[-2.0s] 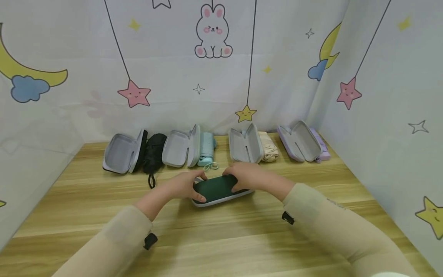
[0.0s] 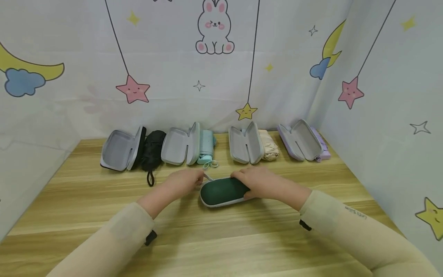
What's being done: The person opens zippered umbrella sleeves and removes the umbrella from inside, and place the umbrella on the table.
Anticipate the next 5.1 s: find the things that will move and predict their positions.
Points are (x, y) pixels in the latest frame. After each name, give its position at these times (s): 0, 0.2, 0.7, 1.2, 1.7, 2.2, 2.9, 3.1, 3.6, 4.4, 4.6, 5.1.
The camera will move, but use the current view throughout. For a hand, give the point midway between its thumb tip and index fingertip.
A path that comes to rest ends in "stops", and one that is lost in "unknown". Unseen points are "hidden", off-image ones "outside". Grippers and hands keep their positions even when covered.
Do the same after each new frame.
dark green zippered umbrella case: (230, 191) (233, 190) (236, 192) (239, 194) (235, 193) (233, 193) (229, 194) (227, 192) (221, 189) (220, 185) stops
left hand: (197, 182) (193, 186) (192, 190) (203, 190) (207, 190) (205, 189) (204, 191) (204, 194) (198, 204) (208, 219) (203, 208) (203, 179)
right hand: (234, 187) (234, 187) (229, 190) (228, 187) (224, 186) (236, 207) (231, 212) (226, 210) (214, 205) (211, 200) (210, 202) (209, 214)

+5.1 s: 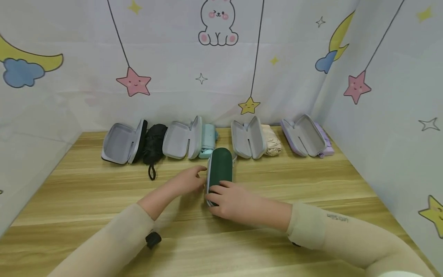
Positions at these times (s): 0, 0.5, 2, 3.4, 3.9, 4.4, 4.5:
dark green zippered umbrella case: (219, 178) (218, 177) (217, 180) (218, 191) (219, 196) stops
left hand: (204, 173) (205, 172) (202, 176) (198, 187) (200, 192) stops
right hand: (211, 208) (212, 211) (218, 215) (235, 192) (234, 182) (230, 182) (228, 183)

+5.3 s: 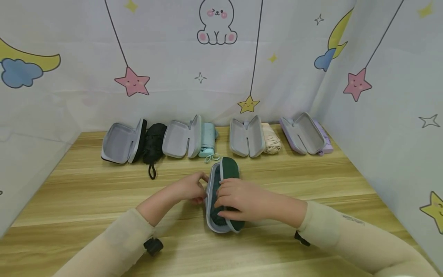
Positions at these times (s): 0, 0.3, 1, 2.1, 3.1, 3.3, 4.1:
dark green zippered umbrella case: (224, 195) (228, 197) (233, 197) (234, 195) (219, 190) (219, 189) hidden
dark green folded umbrella: (218, 197) (218, 197) (222, 196) (224, 192) (254, 172) (258, 177) hidden
left hand: (205, 187) (204, 188) (206, 189) (206, 183) (194, 178) (194, 178) unknown
right hand: (214, 211) (219, 206) (218, 188) (217, 180) (249, 162) (252, 166) unknown

